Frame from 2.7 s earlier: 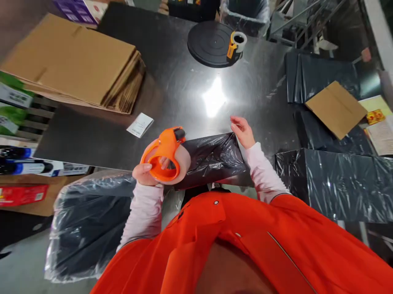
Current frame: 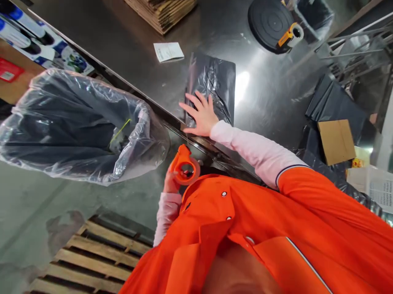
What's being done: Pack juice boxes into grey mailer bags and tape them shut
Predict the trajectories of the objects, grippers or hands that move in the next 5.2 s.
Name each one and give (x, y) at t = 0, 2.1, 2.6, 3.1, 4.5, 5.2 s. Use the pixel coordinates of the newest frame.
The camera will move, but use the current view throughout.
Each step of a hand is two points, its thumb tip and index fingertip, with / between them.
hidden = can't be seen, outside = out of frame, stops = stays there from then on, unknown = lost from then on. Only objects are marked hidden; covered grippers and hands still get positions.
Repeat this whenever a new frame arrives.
box wrapped in grey mailer bag: (211, 91) (192, 106) (203, 103) (220, 99) (219, 107) (216, 90)
orange tape dispenser: (185, 167) (178, 48) (182, 40) (189, 29) (178, 85) (184, 138)
left hand: (179, 169)/(179, 158) (178, 44)/(179, 45) unknown

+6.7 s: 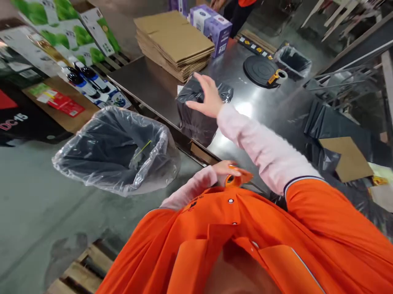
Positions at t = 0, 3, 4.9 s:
box wrapped in grey mailer bag: (201, 108) (276, 165) (276, 165)
strip of shipping labels: (180, 90) (208, 145) outside
right hand: (190, 102)/(198, 80) (215, 133)/(215, 133) outside

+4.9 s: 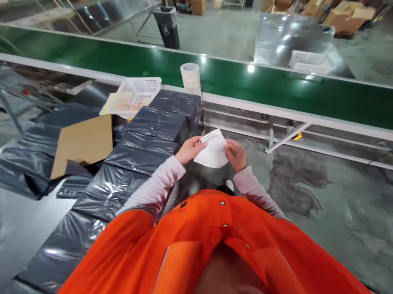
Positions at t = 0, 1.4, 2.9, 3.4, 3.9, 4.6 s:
strip of shipping labels: (212, 149) (207, 124) (195, 117) (186, 123) (176, 157) (188, 131)
left hand: (211, 148)/(209, 144) (203, 117)/(203, 126) (194, 111)/(197, 119) (179, 113)/(181, 116) (126, 150)/(155, 153) (187, 119)/(184, 129)
right hand: (225, 145)/(223, 148) (200, 116)/(199, 117) (173, 100)/(174, 101) (183, 100)/(185, 99) (177, 128)/(167, 129) (182, 125)/(176, 123)

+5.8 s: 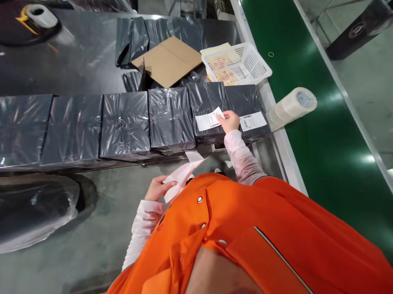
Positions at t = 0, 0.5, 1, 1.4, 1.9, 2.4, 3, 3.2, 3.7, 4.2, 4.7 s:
strip of shipping labels: hidden (179, 174) (166, 168) (168, 158) (172, 174) (141, 172) (175, 229) (177, 227) (139, 198) (104, 164) (167, 117)
white shipping label: hidden hidden hidden hidden (177, 170) (177, 132) (176, 127) (172, 128) (163, 129) stops
white shipping label: hidden hidden hidden hidden hidden hidden hidden hidden hidden (161, 174) (166, 162)
right hand: (216, 116)/(218, 116) (190, 127)/(192, 112) (184, 158)/(175, 142) (180, 160)/(176, 150) (175, 159)/(176, 161) (169, 112)/(168, 106) (171, 131)/(160, 131) (173, 136)/(143, 130) (166, 186)/(154, 193) (147, 177)/(149, 159) (152, 163)/(154, 164)

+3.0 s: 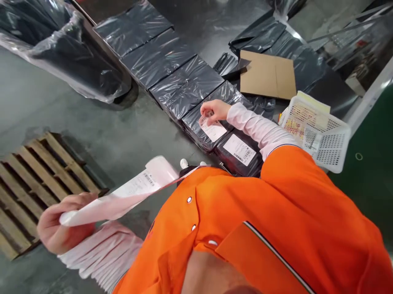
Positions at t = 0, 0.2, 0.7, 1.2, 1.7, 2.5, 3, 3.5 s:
strip of shipping labels: (126, 194) (128, 195) (132, 148) (141, 104) (214, 117) (208, 131) (213, 130) (177, 139)
white shipping label: (213, 128) (210, 126) (202, 122) stops
white shipping label: hidden hidden hidden (154, 157) (171, 151) (173, 95) (166, 91) (166, 91)
white shipping label: hidden hidden hidden hidden hidden (195, 118) (200, 113) (140, 108)
left hand: (80, 221)/(78, 210) (83, 222)/(84, 208) (104, 143)/(92, 151) (156, 143)/(164, 139) (169, 139)/(170, 148) (208, 121)/(208, 122) (222, 132)/(222, 131) (185, 139)/(186, 138)
right hand: (208, 125)/(202, 117) (205, 129)/(192, 105) (155, 162)/(147, 153) (151, 142)/(169, 130) (167, 135)/(169, 136) (167, 91)/(171, 86) (168, 94)/(154, 75) (163, 111)/(169, 118)

